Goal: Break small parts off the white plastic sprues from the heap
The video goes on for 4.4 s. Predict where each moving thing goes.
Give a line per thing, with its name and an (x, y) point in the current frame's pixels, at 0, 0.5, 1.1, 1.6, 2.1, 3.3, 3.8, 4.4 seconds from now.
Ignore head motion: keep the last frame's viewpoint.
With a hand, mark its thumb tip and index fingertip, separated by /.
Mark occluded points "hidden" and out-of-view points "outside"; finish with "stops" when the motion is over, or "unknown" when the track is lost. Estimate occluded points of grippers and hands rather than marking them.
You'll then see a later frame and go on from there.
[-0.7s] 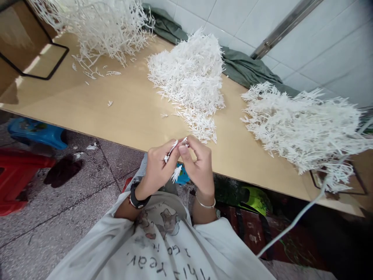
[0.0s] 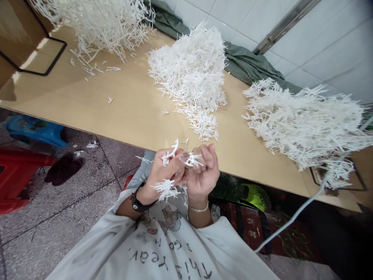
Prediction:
branched white plastic sprue: (175, 171) (176, 157) (175, 157) (171, 185) (169, 166) (181, 158) (184, 172) (176, 183)
left hand: (190, 152)/(178, 171) (184, 143)/(182, 157) (187, 143)/(174, 158) (182, 154)/(167, 171) (174, 132)/(172, 154) (185, 147)/(186, 142) (154, 138)/(166, 143) (202, 175)/(190, 182)
right hand: (215, 144)/(208, 167) (215, 118)/(207, 119) (182, 151)/(190, 165) (230, 161)/(219, 177) (205, 118)/(207, 115) (202, 152)/(194, 152) (211, 160)/(210, 180) (217, 167)/(194, 169)

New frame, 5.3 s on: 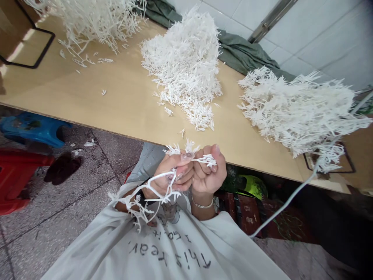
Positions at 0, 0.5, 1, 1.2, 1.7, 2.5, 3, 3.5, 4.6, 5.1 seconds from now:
branched white plastic sprue: (163, 179) (153, 165) (158, 166) (161, 168) (168, 170) (159, 168) (167, 170) (157, 161) (151, 177) (151, 155)
left hand: (194, 152)/(171, 172) (177, 135)/(174, 157) (183, 133)/(173, 154) (190, 149)/(176, 167) (198, 151)/(184, 171) (186, 140)/(181, 152) (194, 148)/(182, 173) (184, 132)/(177, 153) (176, 136)/(167, 161) (159, 120)/(165, 142)
right hand: (218, 144)/(215, 167) (224, 115)/(218, 126) (213, 110)/(209, 124) (183, 152)/(185, 150) (215, 135)/(212, 158) (208, 112)/(209, 110) (225, 118)/(217, 146) (227, 121)/(198, 137) (258, 102)/(235, 123) (201, 116)/(189, 123)

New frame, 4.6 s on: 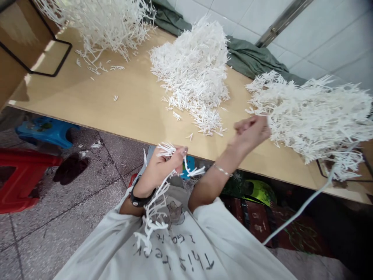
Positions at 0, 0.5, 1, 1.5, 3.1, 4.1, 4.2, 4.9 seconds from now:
branched white plastic sprue: (163, 183) (163, 161) (167, 184) (182, 166) (235, 204) (249, 203) (272, 206) (221, 175)
left hand: (189, 143)/(178, 167) (172, 126)/(176, 148) (195, 160)/(176, 182) (178, 130)/(185, 159) (211, 98)/(195, 128) (225, 150)/(206, 178) (210, 137)/(208, 168) (228, 149)/(214, 162)
right hand: (271, 110)/(246, 130) (212, 124)/(199, 129) (286, 136)/(257, 154) (218, 129)/(211, 130) (272, 175)/(249, 185) (282, 161)/(261, 186) (295, 164)/(273, 183) (250, 150)/(231, 169)

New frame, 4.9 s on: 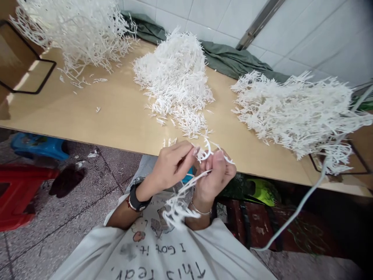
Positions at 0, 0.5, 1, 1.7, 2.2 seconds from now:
branched white plastic sprue: (194, 179) (184, 173) (176, 192) (178, 166) (178, 165)
left hand: (198, 153)/(188, 167) (193, 150)/(188, 164) (162, 121)/(185, 131) (162, 107)/(164, 108) (144, 146)/(175, 165)
right hand: (218, 153)/(206, 173) (206, 148)/(195, 164) (196, 160)/(190, 180) (204, 142)/(195, 152) (220, 147)/(214, 147)

